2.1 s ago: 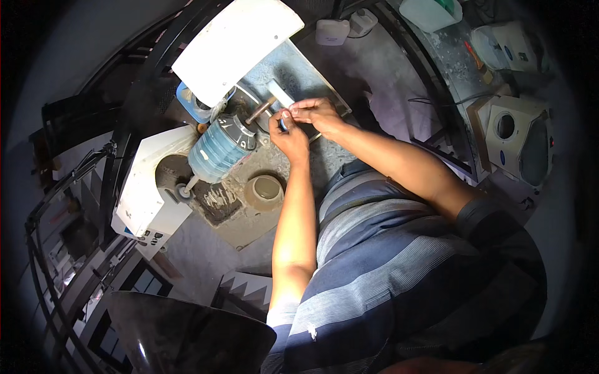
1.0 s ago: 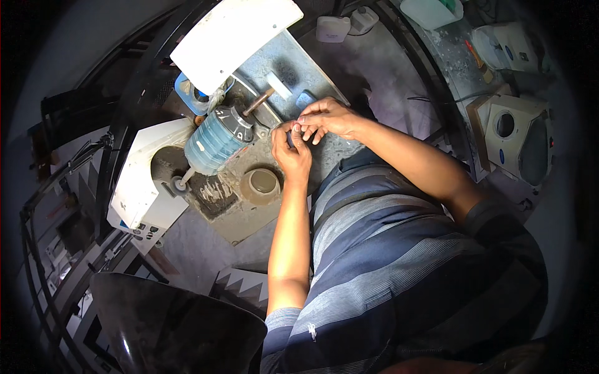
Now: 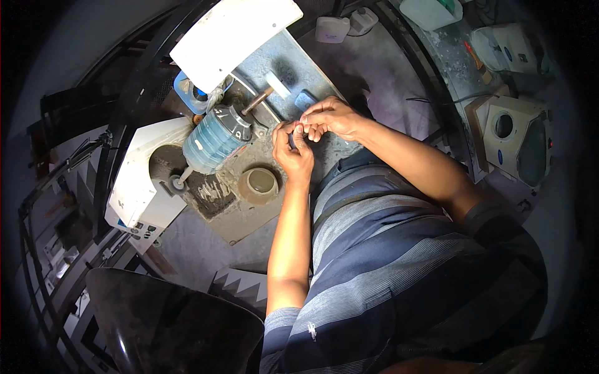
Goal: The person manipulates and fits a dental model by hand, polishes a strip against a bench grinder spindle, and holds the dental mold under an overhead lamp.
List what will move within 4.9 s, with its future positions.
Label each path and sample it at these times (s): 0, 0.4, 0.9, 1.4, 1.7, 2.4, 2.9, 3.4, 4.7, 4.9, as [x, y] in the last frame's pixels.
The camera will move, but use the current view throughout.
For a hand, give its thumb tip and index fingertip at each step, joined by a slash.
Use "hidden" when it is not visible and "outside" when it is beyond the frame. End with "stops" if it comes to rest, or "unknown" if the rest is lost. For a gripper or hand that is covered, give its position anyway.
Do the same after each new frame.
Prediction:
blue dental plaster model: [291, 140] [293, 141] [295, 142] [297, 142] [298, 142] [300, 143] [300, 143] [302, 144] [313, 149] [304, 156]
left hand: [297, 124]/[296, 124] [300, 124]/[298, 123] [302, 125]/[300, 125] [304, 125]/[302, 124] [305, 125]/[303, 124] [307, 125]/[305, 124] [307, 126]/[306, 125] [307, 127]/[305, 126] [296, 125]/[311, 127] [273, 130]/[304, 129]

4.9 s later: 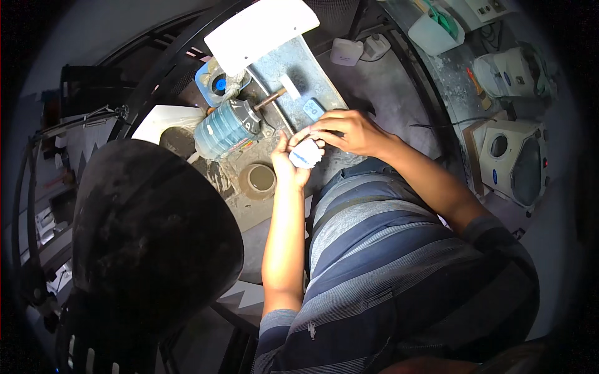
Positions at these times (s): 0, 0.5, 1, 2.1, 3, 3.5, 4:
blue dental plaster model: [305, 154] [300, 155] [299, 159] [323, 189] [330, 164] [332, 165] [332, 169]
small pink partial denture: hidden hidden hidden [330, 189] [335, 168] [333, 174] hidden
left hand: [280, 127]/[308, 129] [278, 138]/[301, 134] [261, 148]/[290, 146] [294, 168]/[332, 172] [336, 169]/[314, 149] [329, 168]/[314, 150] [330, 172]/[314, 157]
right hand: [322, 134]/[317, 127] [321, 165]/[317, 159] [320, 152]/[319, 141] [336, 185]/[337, 188] [342, 166]/[347, 167] [345, 164]/[333, 146] [348, 167]/[337, 150]

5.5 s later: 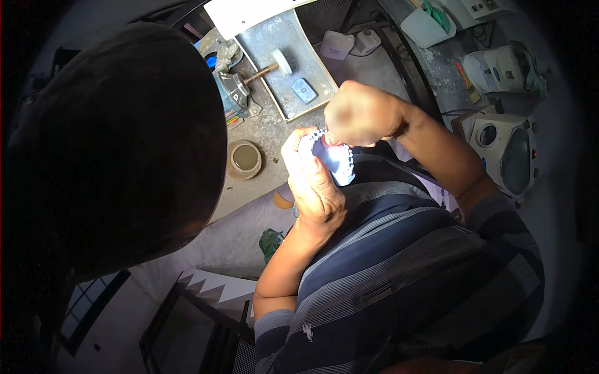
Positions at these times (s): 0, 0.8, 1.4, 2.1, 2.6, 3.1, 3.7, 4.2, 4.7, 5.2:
blue dental plaster model: [330, 159] [324, 150] [299, 127] [296, 132] [296, 152] [305, 167] stops
small pink partial denture: [330, 142] [313, 136] hidden hidden hidden [316, 149] [320, 157] [315, 151] [317, 150] [321, 153]
left hand: [310, 159]/[313, 129] [336, 163]/[294, 136] [303, 149]/[274, 130] [287, 155]/[264, 138] [284, 152]/[254, 132] [280, 160]/[296, 131] [286, 152]/[302, 133] [298, 147]/[291, 131] [295, 144]/[285, 131] [308, 144]/[291, 131]
right hand: [330, 139]/[342, 141] [316, 133]/[317, 131] [291, 93]/[285, 111] [290, 101]/[282, 116] [302, 107]/[305, 126] [330, 164]/[349, 171] [325, 171]/[344, 181] [341, 169]/[330, 156] [339, 166]/[332, 164] [342, 165]/[334, 165]

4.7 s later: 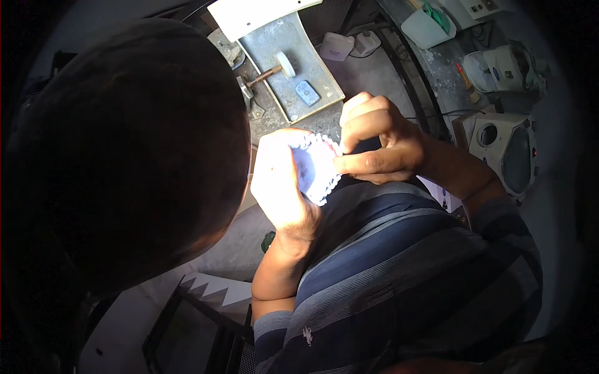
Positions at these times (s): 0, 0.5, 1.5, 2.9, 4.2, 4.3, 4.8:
blue dental plaster model: [315, 169] [319, 171] [320, 135] [328, 139] [330, 160] [331, 161] [346, 169]
small pink partial denture: [328, 154] [332, 157] [333, 132] hidden hidden hidden hidden
left hand: [306, 149]/[296, 135] [319, 149]/[304, 136] [336, 146]/[303, 115] [338, 155]/[323, 128] [332, 161]/[330, 155] [333, 162]/[331, 157] [353, 175]/[349, 173]
right hand: [349, 170]/[343, 169] [351, 169]/[345, 169] [336, 134]/[323, 126] [348, 145]/[343, 151] [342, 164]/[343, 169] [343, 164]/[343, 170] [357, 167]/[357, 170]

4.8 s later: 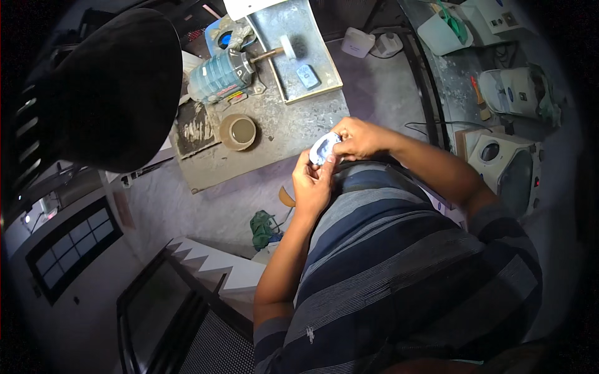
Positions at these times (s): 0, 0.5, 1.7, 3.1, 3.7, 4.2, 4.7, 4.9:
blue dental plaster model: [325, 149] [301, 128] [245, 75] [239, 110] [247, 148] [253, 151] [250, 151] [250, 164]
left hand: [330, 155]/[327, 152] [277, 123]/[305, 112] [212, 86]/[248, 52] [191, 134]/[233, 74] [179, 164]/[241, 102] [187, 161]/[246, 109] [191, 157]/[242, 115] [220, 161]/[238, 123]
right hand: [336, 148]/[336, 152] [308, 123]/[304, 98] [255, 85]/[257, 72] [265, 122]/[268, 91] [281, 160]/[265, 109] [284, 167]/[267, 113] [275, 180]/[277, 132] [286, 190]/[290, 154]

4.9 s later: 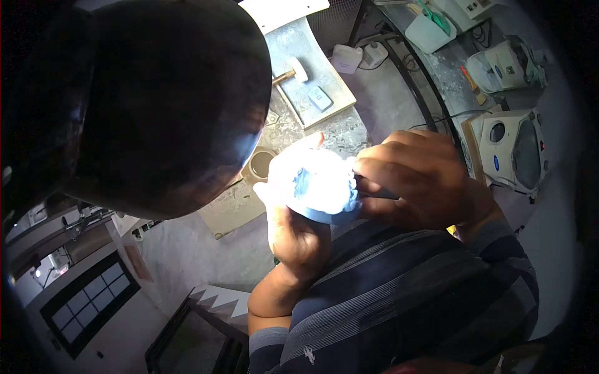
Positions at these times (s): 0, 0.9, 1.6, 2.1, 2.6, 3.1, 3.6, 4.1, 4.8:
blue dental plaster model: [324, 187] [342, 225] [339, 216] [340, 201] [342, 206] [336, 200] [309, 183] [377, 219] [411, 198]
small pink partial denture: hidden [352, 206] [349, 201] [336, 183] [333, 187] [328, 180] [324, 173] [386, 216] [416, 201]
left hand: [292, 188]/[295, 145] [280, 191]/[348, 180] [302, 187]/[334, 175] [317, 215]/[347, 177] [354, 239]/[330, 182] [339, 228]/[332, 175] [286, 194]/[298, 153] [366, 185]/[381, 193] [392, 173]/[406, 166]
right hand: [363, 209]/[369, 168] [370, 223]/[366, 224] [369, 226]/[361, 201] [348, 178]/[348, 183] [338, 185]/[351, 184] [335, 179]/[346, 179] [327, 178]/[335, 166] [389, 225]/[379, 205] [414, 204]/[416, 185]

